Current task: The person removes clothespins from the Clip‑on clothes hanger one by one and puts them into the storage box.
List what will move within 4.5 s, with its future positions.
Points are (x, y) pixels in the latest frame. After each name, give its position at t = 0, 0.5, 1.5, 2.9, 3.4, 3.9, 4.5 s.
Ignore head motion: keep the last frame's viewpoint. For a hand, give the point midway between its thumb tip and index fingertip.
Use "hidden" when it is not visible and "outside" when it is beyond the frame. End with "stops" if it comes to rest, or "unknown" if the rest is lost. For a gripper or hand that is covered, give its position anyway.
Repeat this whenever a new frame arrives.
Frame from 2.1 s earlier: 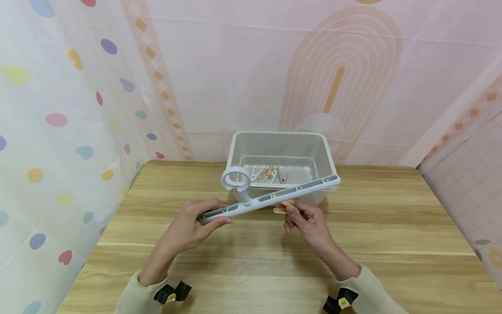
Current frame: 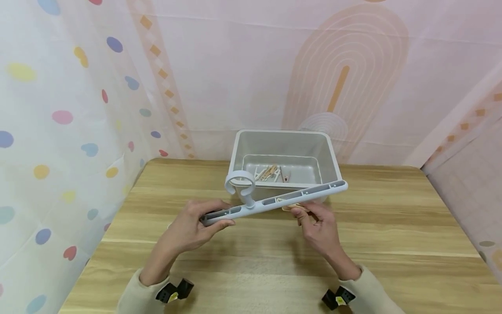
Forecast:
pale gray clip-on clothes hanger: (256, 207) (255, 205) (249, 198) (250, 202) stops
light orange clothespin: (293, 208) (287, 208) (306, 208) (339, 180) (332, 163) (324, 147) (315, 134)
right hand: (279, 207) (274, 203) (293, 206) (326, 179) (317, 166) (309, 151) (303, 137)

